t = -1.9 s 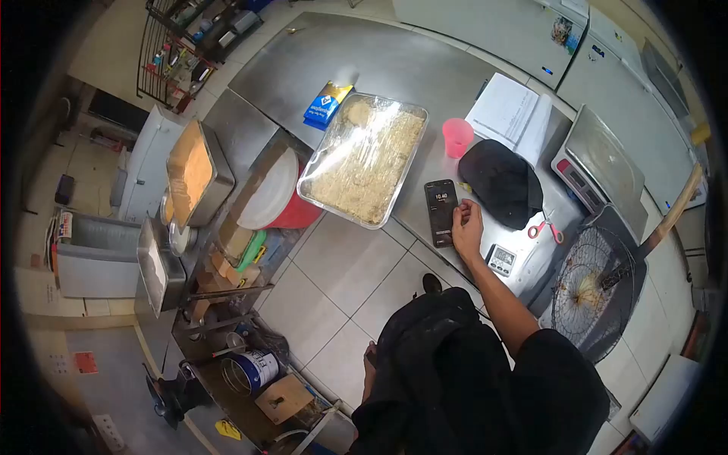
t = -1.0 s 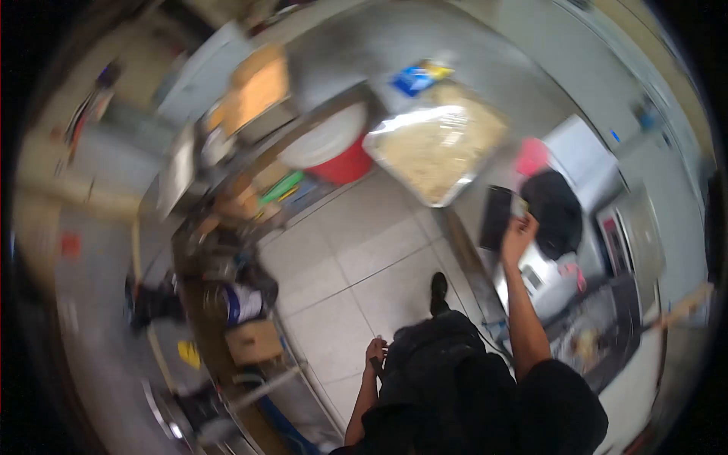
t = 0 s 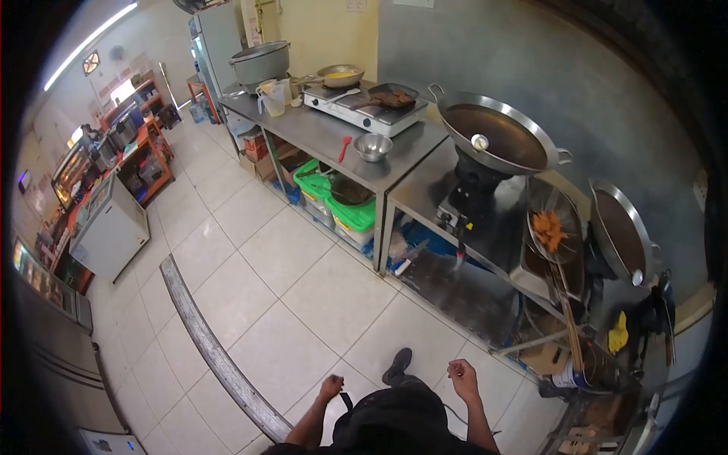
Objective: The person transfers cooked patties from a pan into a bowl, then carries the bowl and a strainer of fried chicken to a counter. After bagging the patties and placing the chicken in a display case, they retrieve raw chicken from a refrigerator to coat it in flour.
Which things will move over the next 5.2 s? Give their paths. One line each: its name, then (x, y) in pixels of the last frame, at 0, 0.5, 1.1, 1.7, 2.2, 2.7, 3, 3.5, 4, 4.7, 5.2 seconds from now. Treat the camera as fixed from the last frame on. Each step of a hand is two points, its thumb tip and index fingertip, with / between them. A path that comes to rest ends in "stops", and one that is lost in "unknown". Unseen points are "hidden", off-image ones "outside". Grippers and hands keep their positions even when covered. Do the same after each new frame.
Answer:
square black grill pan: (391, 97) (391, 97) (391, 97) (383, 97) (338, 112) (323, 127) (323, 132) (330, 143) (337, 143) stops
red spatula: (345, 148) (345, 148) (346, 140) (346, 140) (337, 104) (329, 116) (332, 123) (339, 130) (352, 125) (365, 116) (357, 119)
brown cooked patty: hidden (404, 98) (404, 98) (395, 99) (350, 114) (340, 121) (342, 125) (352, 135) (363, 135) stops
brown cooked patty: hidden (398, 92) (398, 92) (389, 92) (344, 103) (326, 114) (325, 118) (334, 127) (341, 125) (340, 120) (340, 117)
brown cooked patty: hidden (390, 98) (390, 98) (379, 100) (333, 116) (318, 132) (316, 136) (320, 146) (328, 146) stops
brown cooked patty: hidden (379, 95) (379, 95) (370, 96) (322, 113) (307, 128) (308, 131) (316, 139) (324, 139) stops
left hand: (343, 376)/(341, 382) (315, 266)/(319, 272) (345, 93)/(349, 102) (354, 101)/(349, 104) (303, 122)/(297, 127) (287, 139)/(284, 146) (284, 139)/(281, 147) (283, 142)/(282, 151) (289, 140)/(287, 152) stops
right hand: (450, 368)/(451, 366) (358, 193)/(359, 189) (339, 148)/(346, 146) (338, 143)/(340, 146) (336, 109)/(339, 105) (327, 121)/(330, 118) (328, 130)/(332, 126) (332, 138)/(338, 133) (350, 129)/(354, 126) (363, 118)/(366, 118) (356, 121)/(358, 121)

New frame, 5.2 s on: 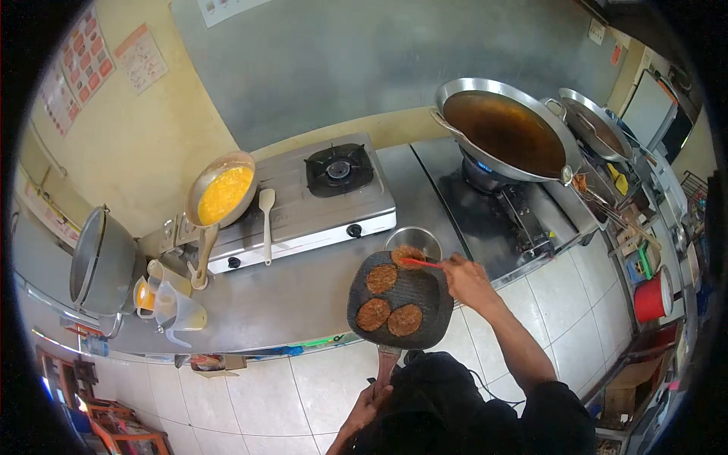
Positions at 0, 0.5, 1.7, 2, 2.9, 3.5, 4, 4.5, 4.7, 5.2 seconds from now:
square black grill pan: (399, 300) (401, 298) (417, 307) (423, 307) (412, 305) (403, 295) (401, 301) (408, 299) (410, 303) (416, 301)
red spatula: (423, 263) (419, 272) (416, 284) (429, 277) (435, 258) (425, 323) (430, 288) (431, 274) (431, 269) (438, 256)
brown cooked patty: (381, 279) (384, 275) (410, 263) (427, 260) (409, 243) (409, 243) (409, 243) (409, 243) hidden hidden
brown cooked patty: (405, 320) (408, 317) (423, 324) (427, 324) (416, 324) (406, 310) (415, 274) (415, 260) (411, 255) (407, 244)
brown cooked patty: (373, 314) (376, 312) (390, 315) (394, 316) (386, 317) (375, 308) (373, 307) (380, 306) (381, 308) (387, 305)
right hand: (449, 272)/(444, 267) (446, 291)/(439, 280) (443, 299)/(437, 287) (456, 288)/(450, 278) (461, 265)/(458, 260) (457, 324)/(453, 320) (455, 296)/(455, 291) (459, 287)/(454, 278) (458, 280)/(453, 271) (464, 269)/(461, 263)

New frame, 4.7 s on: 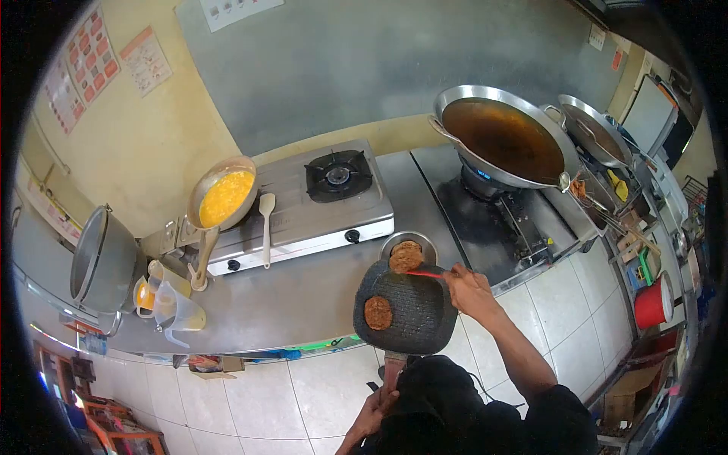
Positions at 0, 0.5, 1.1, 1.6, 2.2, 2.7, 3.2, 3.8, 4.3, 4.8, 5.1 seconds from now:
square black grill pan: (405, 308) (411, 306) (419, 300) (435, 307) (410, 309) (404, 305) (384, 281) (339, 168) stops
red spatula: (427, 274) (432, 262) (410, 315) (445, 282) (422, 264) (431, 244) (452, 253) (415, 215) (394, 218) (376, 296) (368, 292)
brown cooked patty: (378, 313) (383, 310) (392, 297) (438, 263) (404, 265) (400, 247) stops
left hand: (396, 391)/(397, 385) (397, 390)/(397, 390) (402, 387)/(403, 386) (408, 388)/(410, 384) (399, 392)/(401, 395) (397, 390)/(397, 396) (373, 373)/(374, 381) (347, 223)/(348, 235) (343, 207)/(356, 221) (357, 236)/(349, 239) (354, 239)/(348, 239)
right hand: (453, 285)/(448, 277) (459, 274)/(456, 269) (440, 317)/(437, 310) (472, 286)/(471, 284) (445, 265)/(443, 262) (452, 251)/(451, 246) (471, 263)/(469, 258) (440, 227)/(439, 220) (414, 240)/(409, 225) (397, 316)/(389, 305) (373, 326)/(370, 307)

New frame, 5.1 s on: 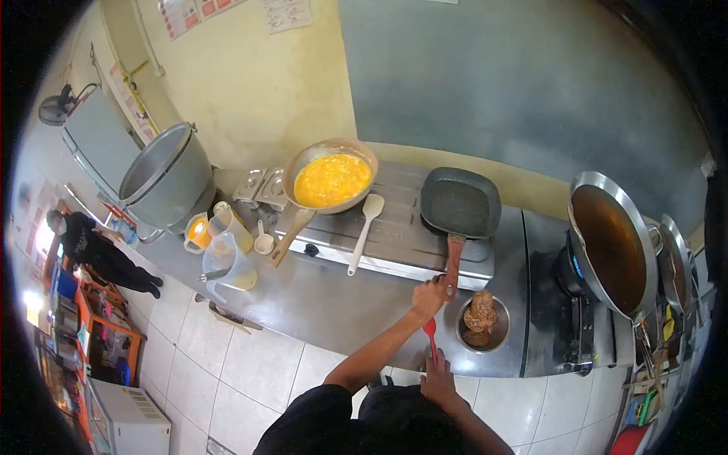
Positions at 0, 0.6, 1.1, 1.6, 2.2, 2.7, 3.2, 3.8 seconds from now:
small steel bowl: (482, 323) (482, 323) (482, 323) (482, 323) (482, 323) (482, 323) (487, 334) (493, 340)
brown cooked patty: (482, 308) (482, 308) (482, 308) (482, 308) (482, 308) (482, 308) (489, 326) (493, 329)
cream spatula: (365, 231) (363, 226) (368, 193) hidden hidden hidden hidden hidden
left hand: (449, 286)/(442, 283) (253, 251)/(275, 249) (289, 249)/(297, 250) (299, 260)/(306, 257) (334, 318)/(345, 317) (412, 365)/(414, 368) (467, 343)/(461, 342) (478, 355)/(472, 354)
right hand: (425, 374)/(431, 356) (347, 256)/(361, 239) (370, 211)/(370, 204) (348, 177)/(348, 167) (328, 194)/(339, 174) (418, 411)/(419, 409) outside (628, 407)/(629, 403)

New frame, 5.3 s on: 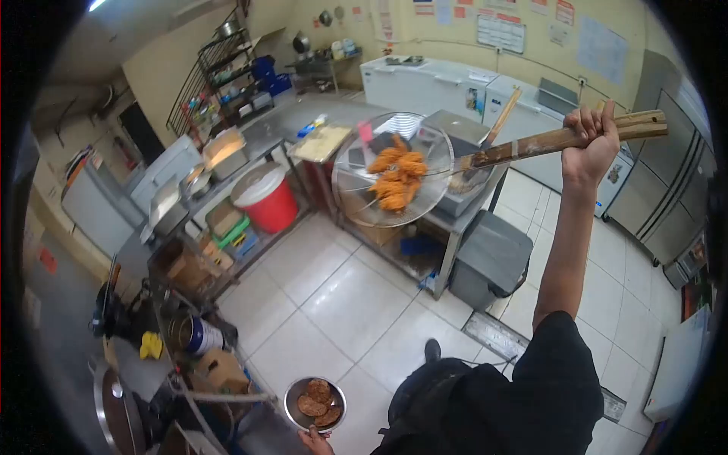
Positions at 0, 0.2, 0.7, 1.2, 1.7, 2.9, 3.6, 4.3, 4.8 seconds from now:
small steel bowl: (315, 405) (326, 338) (367, 203) (400, 142) (420, 134) (436, 165) (459, 181) (522, 148) (577, 129)
brown cooked patty: (317, 392) (328, 326) (377, 193) (409, 141) (427, 136) (442, 163) (462, 182) (523, 147) (576, 128)
wire strainer with fried chicken: (394, 171) (463, 94) (441, 130) (436, 131) (455, 93) (440, 170) (480, 201) (537, 182) (579, 174)
empty wire strainer with wooden handle: (455, 171) (455, 171) (455, 171) (455, 171) (455, 171) (449, 175) (476, 208) (524, 193) (576, 162)
gray plastic tub: (447, 188) (447, 188) (447, 188) (447, 188) (447, 188) (444, 178) (476, 212) (524, 196) (572, 171)
left hand: (313, 426)/(305, 423) (321, 362)/(321, 364) (352, 209)/(351, 214) (381, 140)/(380, 143) (407, 130)/(407, 134) (413, 164)/(412, 179) (423, 164)/(425, 175) (516, 131)/(519, 147) (580, 121)/(577, 128)
right hand: (613, 103)/(601, 130) (592, 88)/(583, 107) (559, 146)/(552, 157) (555, 142)/(546, 152) (533, 80)/(532, 91) (483, 130)/(478, 134) (531, 205)/(540, 204) (550, 197)/(559, 211) (590, 149)/(591, 164)

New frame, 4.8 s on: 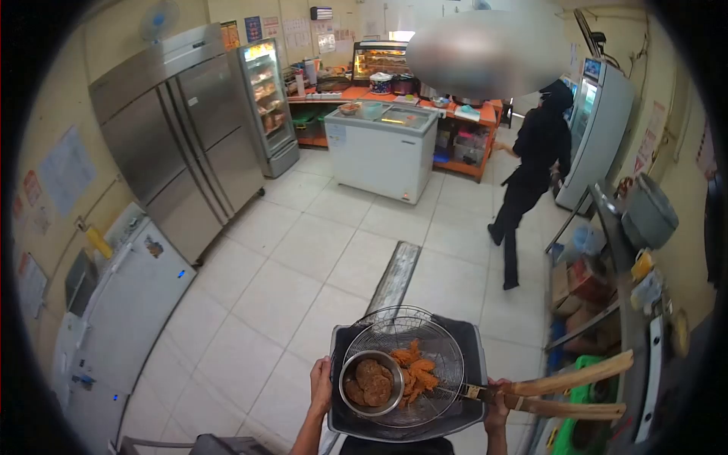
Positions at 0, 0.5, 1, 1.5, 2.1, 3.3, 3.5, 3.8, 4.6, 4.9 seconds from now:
small steel bowl: (372, 382) (450, 249) (505, 177) (538, 144) (536, 119) (520, 91) (515, 90) (506, 85) (474, 77) (465, 76)
brown cooked patty: (377, 388) (452, 251) (506, 178) (538, 145) (537, 120) (521, 91) (516, 90) (507, 85) (474, 77) (465, 76)
wire strainer with fried chicken: (411, 367) (479, 244) (522, 176) (550, 147) (544, 120) (523, 90) (518, 88) (505, 83) (469, 75) (459, 75)
empty wire strainer with wooden handle: (420, 383) (488, 247) (528, 175) (554, 145) (548, 118) (527, 88) (521, 86) (510, 80) (473, 70) (461, 71)
gray plastic tub: (408, 380) (474, 258) (518, 185) (548, 153) (543, 125) (523, 93) (518, 91) (506, 85) (471, 75) (460, 75)
left hand: (324, 360)/(335, 366) (424, 221)/(427, 230) (488, 161)/(487, 168) (526, 132)/(527, 139) (525, 113)/(525, 117) (511, 90)/(512, 93) (507, 88)/(508, 90) (500, 86)/(501, 89) (475, 76)/(474, 80) (469, 78)/(470, 81)
right hand: (499, 392)/(499, 384) (543, 286)/(539, 286) (563, 197)/(561, 199) (579, 166)/(579, 169) (567, 129)/(565, 130) (537, 91)/(536, 92) (530, 88)/(529, 89) (513, 80)/(512, 81) (465, 72)/(464, 72) (450, 70)/(449, 72)

